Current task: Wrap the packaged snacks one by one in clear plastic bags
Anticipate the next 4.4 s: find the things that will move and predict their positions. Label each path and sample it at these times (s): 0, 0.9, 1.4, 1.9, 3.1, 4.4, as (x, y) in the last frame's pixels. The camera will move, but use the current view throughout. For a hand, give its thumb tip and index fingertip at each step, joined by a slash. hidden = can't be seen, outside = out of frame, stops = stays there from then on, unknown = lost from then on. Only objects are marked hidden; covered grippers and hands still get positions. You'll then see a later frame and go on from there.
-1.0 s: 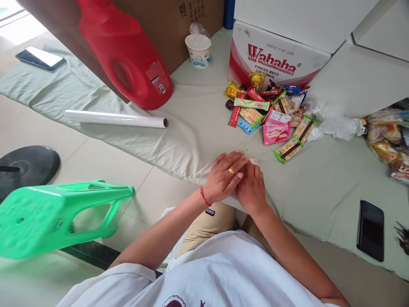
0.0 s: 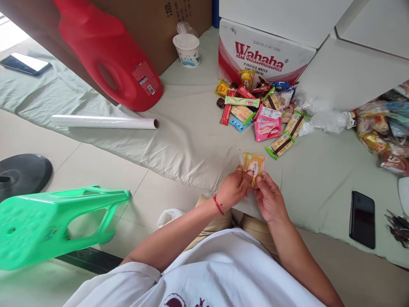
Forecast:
yellow snack packet in clear wrap: (253, 166) (329, 179) (359, 164) (392, 147) hidden hidden
clear plastic sheet: (325, 121) (325, 121) (325, 121) (320, 120) (272, 127) (263, 129)
left hand: (256, 172)/(250, 180) (241, 140)/(240, 141) (241, 142)/(241, 145) (261, 135)/(260, 135) (259, 135)/(255, 136) (254, 123)/(248, 129)
right hand: (258, 177)/(252, 172) (334, 181)/(334, 183) unknown

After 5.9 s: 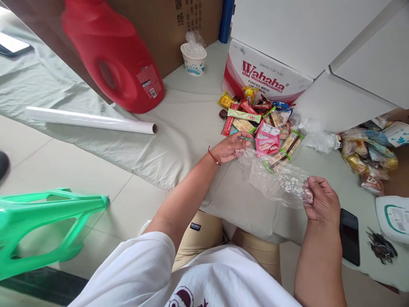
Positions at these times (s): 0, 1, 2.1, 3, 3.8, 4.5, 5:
clear plastic sheet: (276, 179) (267, 168) (251, 196) (273, 197) (279, 197) (276, 198) (265, 191)
left hand: (252, 144)/(251, 138) (255, 137)/(248, 138) (217, 163)/(214, 167) unknown
right hand: (308, 177)/(310, 181) (263, 178)/(261, 178) (293, 190)/(294, 192) (301, 181)/(299, 186) (300, 187)/(295, 192) (297, 187)/(293, 192) (293, 184)/(294, 188)

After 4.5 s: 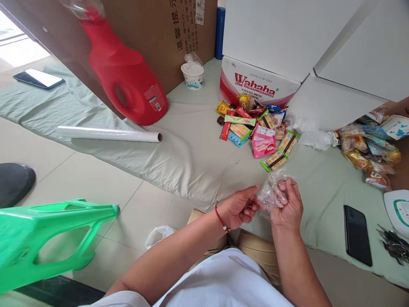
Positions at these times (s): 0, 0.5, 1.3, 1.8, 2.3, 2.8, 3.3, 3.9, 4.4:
clear plastic sheet: (271, 193) (261, 187) (264, 180) (267, 193) (252, 185) (247, 172) (240, 174) (254, 187) (251, 188)
left hand: (263, 185)/(259, 202) (247, 181)/(243, 191) (232, 172)/(232, 184) (253, 168)/(260, 179) (232, 161)/(229, 168) (214, 148)/(216, 151) (215, 147)/(217, 148) (221, 160)/(218, 158) (223, 161)/(219, 159)
right hand: (289, 180)/(287, 186) (286, 178)/(289, 183) (290, 172)/(295, 177) (276, 176)/(278, 174) (270, 175)/(274, 180) (281, 155)/(285, 158) (249, 188)/(245, 182) (282, 225)/(275, 219) (257, 164)/(257, 165)

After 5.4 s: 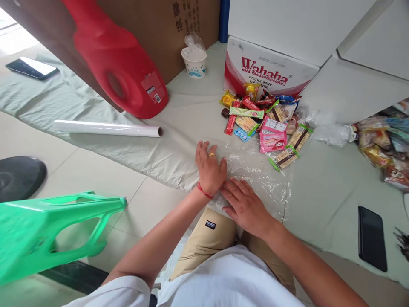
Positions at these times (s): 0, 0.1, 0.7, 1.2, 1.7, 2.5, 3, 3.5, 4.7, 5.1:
clear plastic sheet: (257, 177) (258, 178) (257, 186) (254, 187) (251, 189) (251, 188) (250, 189) (249, 191) (247, 183) (248, 182)
pink snack packet: (273, 143) (273, 143) (273, 143) (280, 139) (260, 172) (246, 181) (251, 182) (251, 182) hidden hidden
pink snack packet with white label: (275, 127) (275, 127) (275, 127) (275, 127) (275, 127) (275, 127) (272, 129) (257, 172) (248, 179) (248, 179)
left hand: (222, 159)/(218, 146) (223, 162)/(223, 150) (240, 173)/(238, 157) unknown
right hand: (225, 206)/(220, 190) (223, 210)/(217, 193) (274, 157)/(269, 149) (285, 142)/(287, 139) (263, 179)/(258, 169) (245, 193)/(243, 174) (271, 138)/(277, 119) (261, 183)/(257, 160) (260, 238)/(256, 217) (274, 221)/(267, 218)

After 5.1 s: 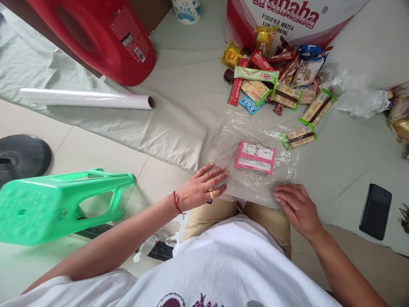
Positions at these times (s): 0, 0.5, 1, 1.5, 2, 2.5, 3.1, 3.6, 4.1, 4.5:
clear plastic sheet: (254, 160) (257, 148) (256, 146) (257, 145) (257, 158) (253, 162) (272, 166) (266, 165) (269, 166) (247, 162)
pink snack packet with white label: (256, 158) (256, 158) (256, 158) (257, 156) (255, 157) (254, 158) (259, 157) (255, 158) (257, 159) (247, 153)
left hand: (218, 190)/(227, 190) (221, 143)/(217, 147) (211, 141)/(220, 138) (243, 168)/(255, 158) (223, 159)/(237, 156) (234, 153)/(228, 145) (250, 158)/(251, 162) (252, 170)/(256, 165) (248, 171)/(260, 157) (245, 178)/(257, 164)
right hand: (280, 198)/(272, 196) (289, 155)/(286, 153) (276, 128)/(275, 118) (265, 133)/(264, 132) (256, 182)/(251, 177) (258, 184)/(258, 182) (252, 174)/(246, 165) (280, 163)/(285, 163) (283, 157)/(286, 164) (252, 152)/(249, 152)

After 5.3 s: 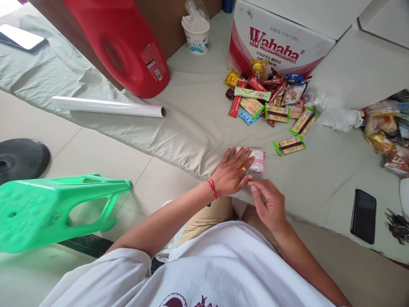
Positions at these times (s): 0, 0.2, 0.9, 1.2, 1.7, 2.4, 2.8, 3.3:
clear plastic sheet: (253, 160) (252, 156) (253, 161) (268, 165) (363, 166) (377, 146) stops
pink snack packet: hidden hidden (253, 161) (268, 165) (363, 166) (377, 146) stops
green-edged wafer packet: (304, 122) (304, 122) (304, 122) (304, 122) (304, 122) (304, 122) (298, 120) (286, 117)
crumpled clear plastic piece: (339, 119) (339, 119) (339, 119) (339, 119) (339, 119) (339, 119) (339, 119) (333, 109)
left hand: (250, 177)/(254, 159) (248, 179)/(253, 158) (251, 156)/(251, 166) (251, 164)/(248, 174) (204, 152)/(204, 155) (205, 155)/(206, 158) (201, 143)/(204, 148) (270, 115)/(267, 127)
right hand: (252, 190)/(243, 178) (256, 178)/(250, 156) (268, 169)/(258, 161) (272, 174)/(270, 166) (361, 174)/(372, 170) (332, 141)/(335, 142) unknown

